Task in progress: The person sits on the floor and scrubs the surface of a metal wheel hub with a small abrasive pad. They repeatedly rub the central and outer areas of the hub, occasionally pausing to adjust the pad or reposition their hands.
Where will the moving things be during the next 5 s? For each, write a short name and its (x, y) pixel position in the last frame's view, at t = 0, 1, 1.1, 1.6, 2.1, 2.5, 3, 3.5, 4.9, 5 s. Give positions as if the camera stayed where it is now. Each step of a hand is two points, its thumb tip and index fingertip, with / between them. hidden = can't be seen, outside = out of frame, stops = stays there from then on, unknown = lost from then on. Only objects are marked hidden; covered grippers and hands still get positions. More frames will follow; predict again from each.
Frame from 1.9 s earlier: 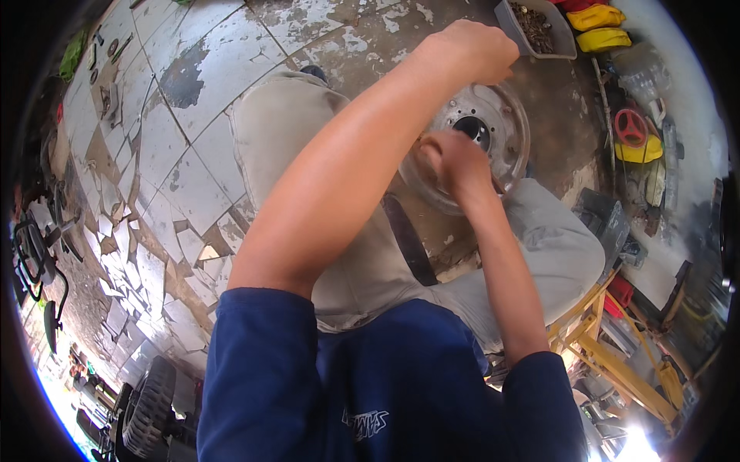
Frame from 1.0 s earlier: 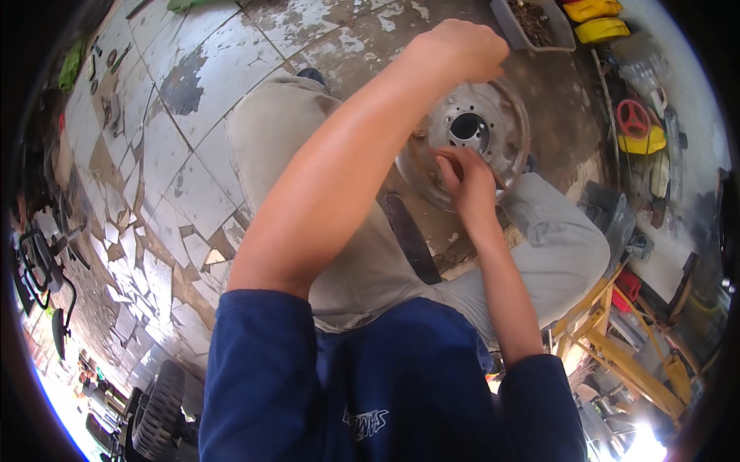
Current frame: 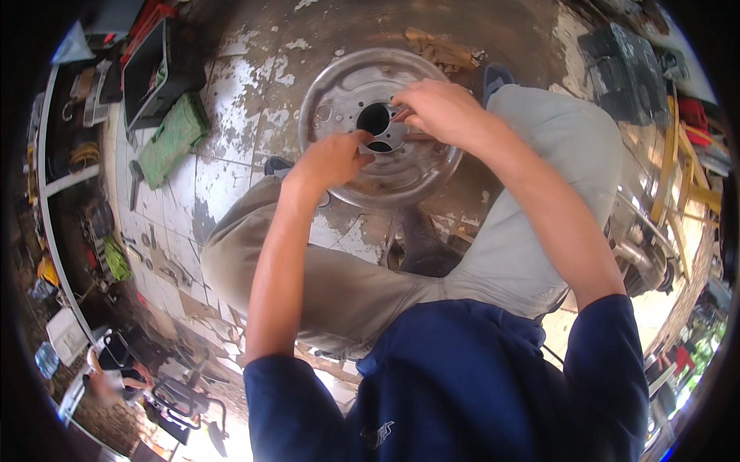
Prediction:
rolled reddish-brown sandpaper sheet: (360, 149) (379, 114) (364, 109) (320, 100) (320, 112) (335, 127) (341, 116) (334, 122) (340, 126) (340, 126)
small abrasive pad: hidden (400, 70) (400, 70) (412, 92) (413, 114) (413, 116) (417, 97) (428, 108) (430, 132) (431, 135)
left hand: (367, 157)/(368, 138) (367, 142)/(359, 138) (357, 138)/(348, 136) (324, 121)/(311, 123) (327, 135)/(313, 130) (334, 147)/(321, 143) (339, 139)/(333, 135) (333, 146)/(331, 123) (348, 145)/(340, 128) (348, 144)/(340, 127)
right hand: (414, 119)/(401, 104) (410, 87)/(409, 74) (410, 90)/(410, 77) (424, 106)/(421, 93) (427, 119)/(420, 103) (427, 122)/(420, 108) (425, 108)/(420, 92) (433, 115)/(431, 100) (446, 134)/(432, 124) (447, 137)/(432, 126)

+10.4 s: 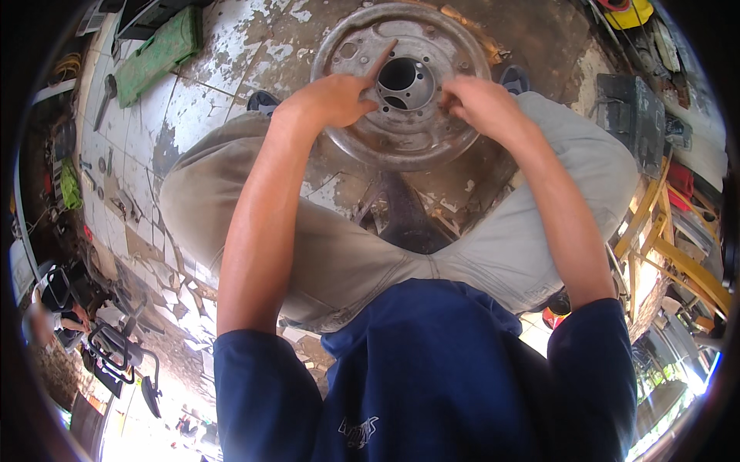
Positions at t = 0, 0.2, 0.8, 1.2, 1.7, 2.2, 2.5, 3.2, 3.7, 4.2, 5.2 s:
rolled reddish-brown sandpaper sheet: (379, 64) (379, 63) (378, 64) (375, 62) (370, 62) (395, 51) (400, 57) (411, 71) (406, 69) (397, 53) (408, 65)
left hand: (372, 105)/(367, 85) (374, 105)/(369, 84) (367, 103)/(363, 85) (370, 102)/(376, 87) (363, 99)/(366, 82) (379, 77)/(377, 62) (399, 88)/(394, 77) (405, 77)/(414, 66) (402, 64)/(401, 63) (397, 59)/(398, 52) (391, 50)/(395, 44)
right hand: (458, 114)/(452, 104) (459, 104)/(452, 94) (446, 108)/(444, 96) (444, 109)/(442, 99) (448, 106)/(444, 81) (440, 81)/(442, 70) (437, 82)/(439, 65) (415, 86)/(417, 77) (413, 82)/(419, 77) (412, 74)/(420, 71) (419, 69)/(419, 62)

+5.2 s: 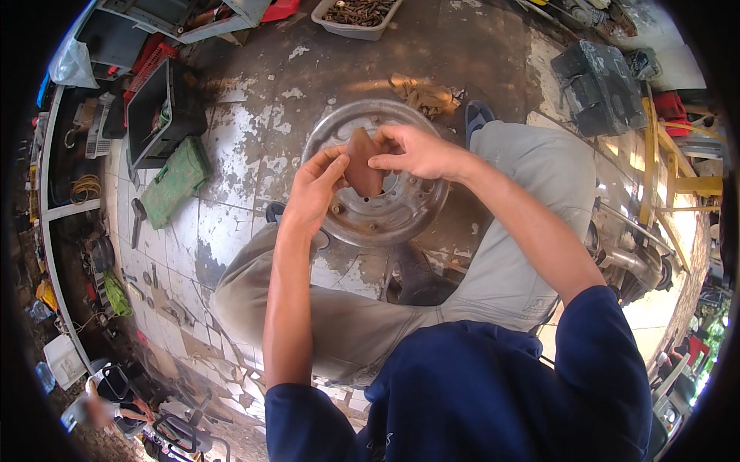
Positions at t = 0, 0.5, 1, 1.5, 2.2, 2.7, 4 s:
left hand: (345, 157)/(348, 149) (350, 160)/(346, 148) (349, 156)/(343, 133) (352, 155)/(347, 137) (354, 159)/(350, 152) (356, 159)/(348, 148) (350, 162)/(346, 146)
right hand: (371, 164)/(372, 155) (371, 150)/(368, 134) (373, 153)/(364, 129) (369, 147)/(367, 133) (370, 158)/(370, 144) (373, 157)/(371, 146) (371, 155)/(363, 145)

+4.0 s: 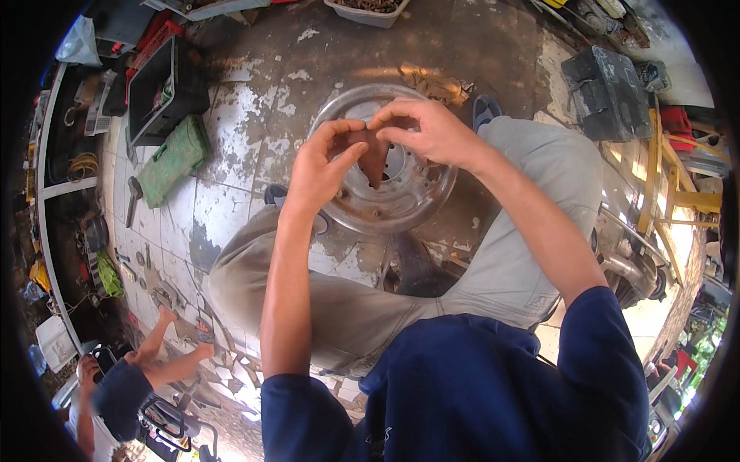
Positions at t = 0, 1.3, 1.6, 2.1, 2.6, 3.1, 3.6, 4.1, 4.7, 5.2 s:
rolled reddish-brown sandpaper sheet: (371, 155) (374, 155) (368, 128) (363, 109) (357, 116) (368, 128) (380, 140) (379, 139) (385, 140) (380, 149)
left hand: (360, 144)/(357, 127) (368, 156)/(361, 150) (364, 143)/(359, 141) (361, 136)/(357, 131) (353, 131)/(352, 124) (362, 135)/(355, 122) (362, 134)/(366, 128) (357, 129)/(363, 114) (362, 130)/(363, 122) (352, 132)/(362, 124)
right hand: (383, 137)/(376, 127) (389, 145)/(388, 144) (387, 137)/(385, 134) (385, 132)/(385, 124) (380, 140)/(387, 133) (379, 138)/(384, 127) (380, 127)/(377, 103) (387, 118)/(374, 102) (387, 116)/(379, 104) (393, 121)/(376, 119)

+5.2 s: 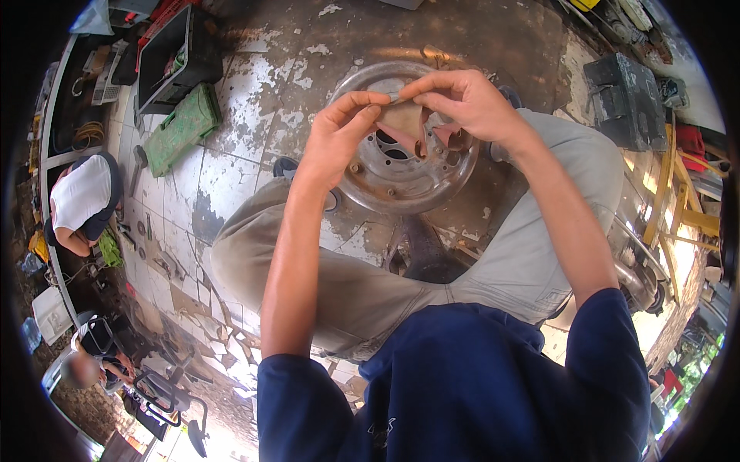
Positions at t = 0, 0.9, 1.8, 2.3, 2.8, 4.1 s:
left hand: (375, 106)/(385, 99) (387, 114)/(390, 106) stops
right hand: (420, 98)/(401, 94) (417, 107)/(412, 104) (418, 118)/(407, 116) (413, 116)/(405, 110) (410, 111)/(403, 109) (407, 121)/(402, 109)

